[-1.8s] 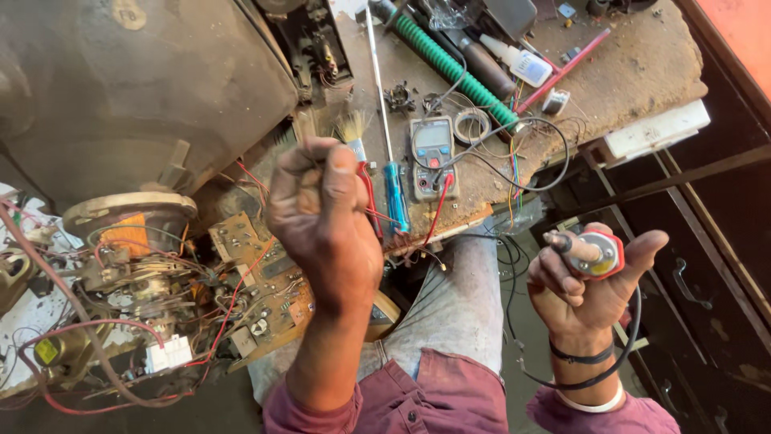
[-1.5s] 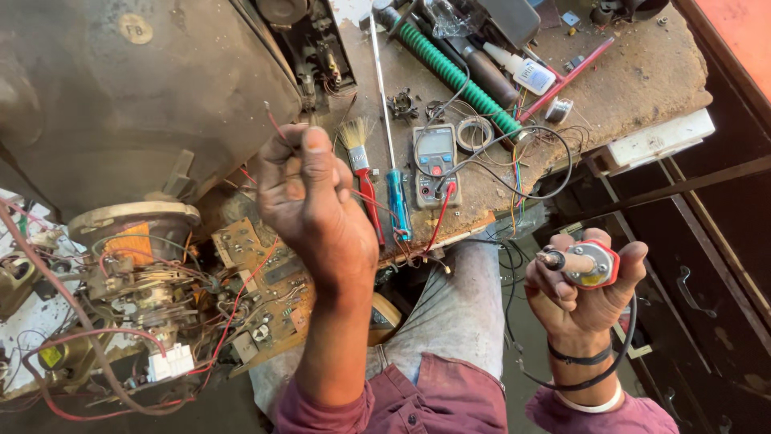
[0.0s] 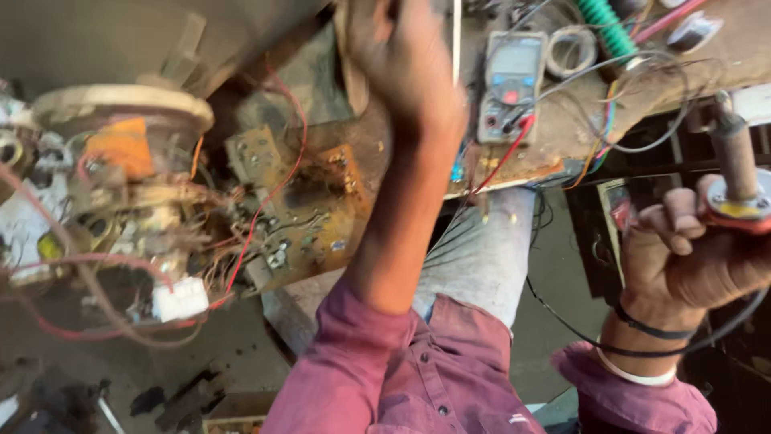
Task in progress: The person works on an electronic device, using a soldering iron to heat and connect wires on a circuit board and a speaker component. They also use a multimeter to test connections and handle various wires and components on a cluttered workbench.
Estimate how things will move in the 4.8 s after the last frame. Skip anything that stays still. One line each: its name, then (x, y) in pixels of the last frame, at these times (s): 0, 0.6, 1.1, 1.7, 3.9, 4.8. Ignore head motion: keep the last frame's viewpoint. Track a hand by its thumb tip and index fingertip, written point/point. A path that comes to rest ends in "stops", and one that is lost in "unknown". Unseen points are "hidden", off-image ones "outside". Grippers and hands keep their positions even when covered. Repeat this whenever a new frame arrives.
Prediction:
red and black soldering iron: (741, 203) hidden hidden (632, 207) hidden outside
short piece of solder wire: hidden (450, 276) (409, 272) hidden hidden outside
left hand: outside (449, 285)/(448, 282) (400, 288)/(402, 281) (397, 293)/(398, 289) outside outside
right hand: outside/(720, 224) (735, 234)/(684, 221) unknown

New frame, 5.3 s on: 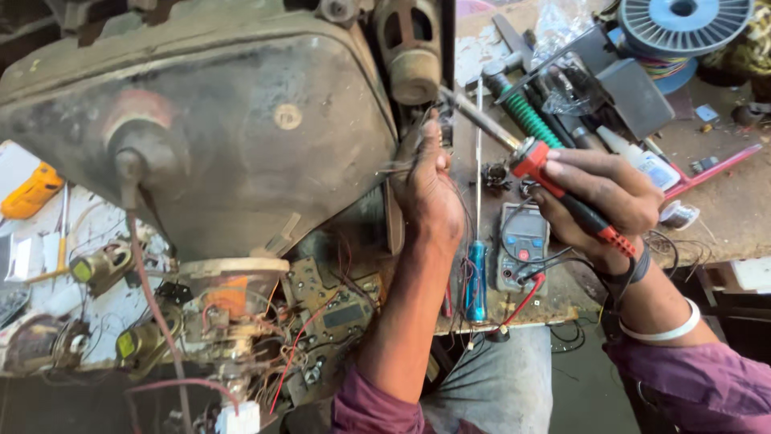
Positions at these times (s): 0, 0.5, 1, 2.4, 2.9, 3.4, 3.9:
red and black soldering iron: (531, 159) (526, 165) (521, 162) (522, 156) (524, 168) (546, 177) (525, 179)
thin red and black wires with white connectors: (466, 259) (468, 265) (471, 271) stops
left hand: (427, 125)/(429, 110) (426, 129)/(430, 113) (427, 128)/(432, 111) (431, 134)/(440, 134) (434, 142)/(435, 164) (433, 150)/(437, 177) (435, 149)/(434, 174)
right hand: (543, 186)/(552, 164) (534, 190)/(544, 171) (529, 187)/(540, 168) (528, 190)/(538, 170) (529, 199)/(541, 177) (548, 195)/(567, 180) (534, 202)/(543, 188)

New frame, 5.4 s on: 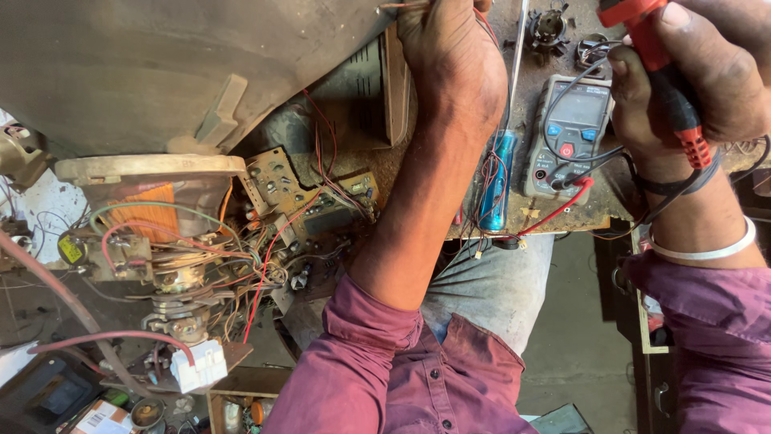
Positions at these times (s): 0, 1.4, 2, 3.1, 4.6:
red and black soldering iron: (635, 14) (638, 6) (641, 6) (610, 0) (636, 8)
short piece of solder wire: (402, 5) (395, 24) hidden hidden hidden
thin red and black wires with white connectors: (494, 166) (497, 175) (490, 189) (483, 183) (484, 190)
left hand: outside/(461, 23) (438, 3)/outside (464, 5)/(486, 5) outside outside
right hand: (631, 55)/(675, 25) (616, 57)/(662, 27) (624, 55)/(668, 26) (599, 55)/(640, 17) (624, 85)/(653, 35)

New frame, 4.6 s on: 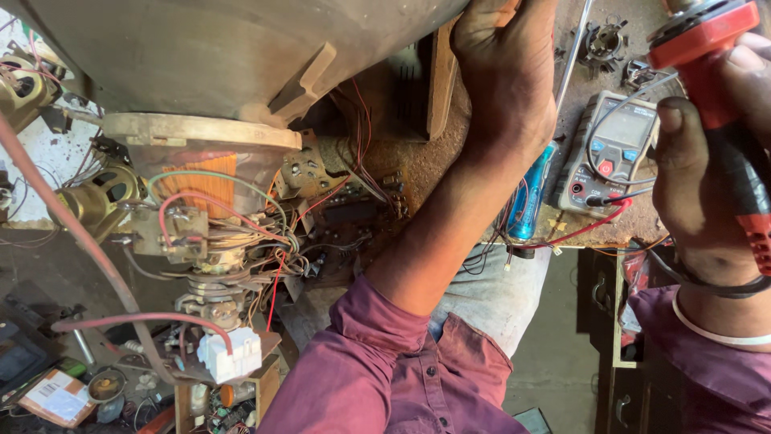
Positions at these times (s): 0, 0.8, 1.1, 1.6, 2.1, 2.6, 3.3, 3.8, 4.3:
red and black soldering iron: (705, 39) (713, 32) (712, 30) (712, 23) (718, 20) (755, 25) (736, 44) hidden hidden
thin red and black wires with white connectors: (518, 199) (517, 203) (518, 203) (519, 200) (512, 221) (559, 39) (560, 45) (561, 53) (557, 43)
left hand: outside outside outside outside/(553, 0) outside/(556, 4) outside/(553, 6) outside/(549, 9) outside/(547, 11) outside/(545, 18)
right hand: (678, 113)/(716, 68) (697, 96)/(701, 56) (703, 101)/(702, 63) (693, 97)/(692, 62) (729, 88)/(676, 82) (762, 86)/(727, 66) (757, 114)/(717, 113) unknown

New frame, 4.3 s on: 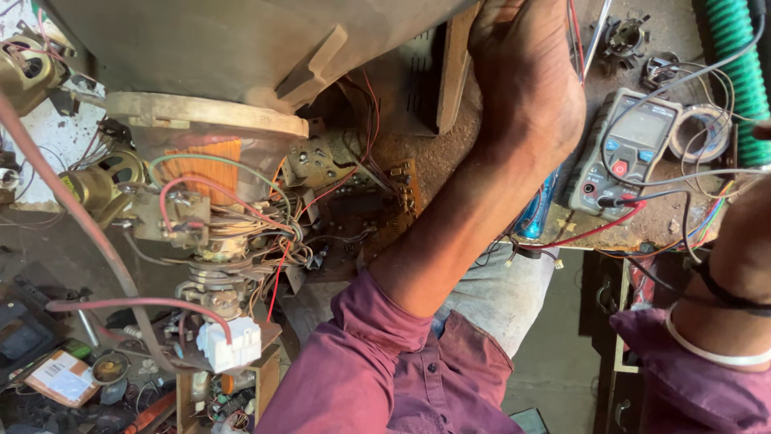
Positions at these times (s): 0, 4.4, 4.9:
red and black soldering iron: hidden (765, 54) outside

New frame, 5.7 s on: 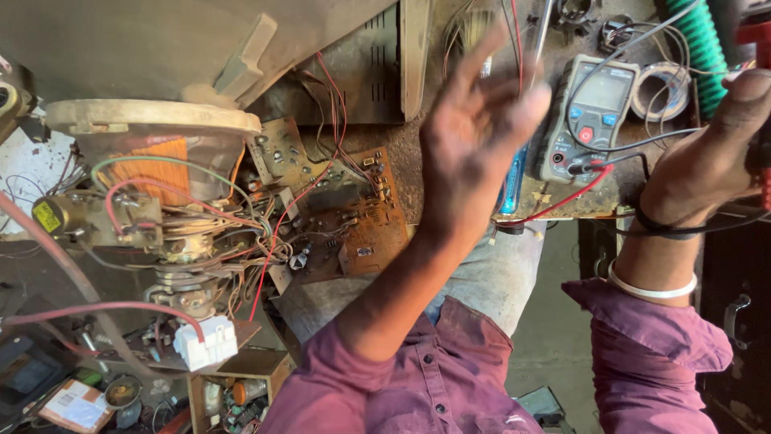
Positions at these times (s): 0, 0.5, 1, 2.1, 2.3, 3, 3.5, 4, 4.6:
red and black soldering iron: (757, 31) outside outside outside (769, 385) outside outside outside outside
thin red and black wires with white connectors: (518, 60) (481, 152) (453, 160) (420, 223) (442, 218) (458, 225) (431, 212) (442, 205) (454, 210)
left hand: (544, 109)/(509, 45) (489, 181)/(484, 129) (468, 192)/(465, 143) (398, 272)/(419, 226) (413, 270)/(438, 231) (431, 274)/(465, 256) (410, 266)/(439, 242) (405, 256)/(433, 232) (417, 249)/(444, 230)
right hand: (754, 88)/(733, 58) (750, 59)/(769, 24) outside (754, 416)/(770, 397) (758, 411)/outside outside outside outside outside

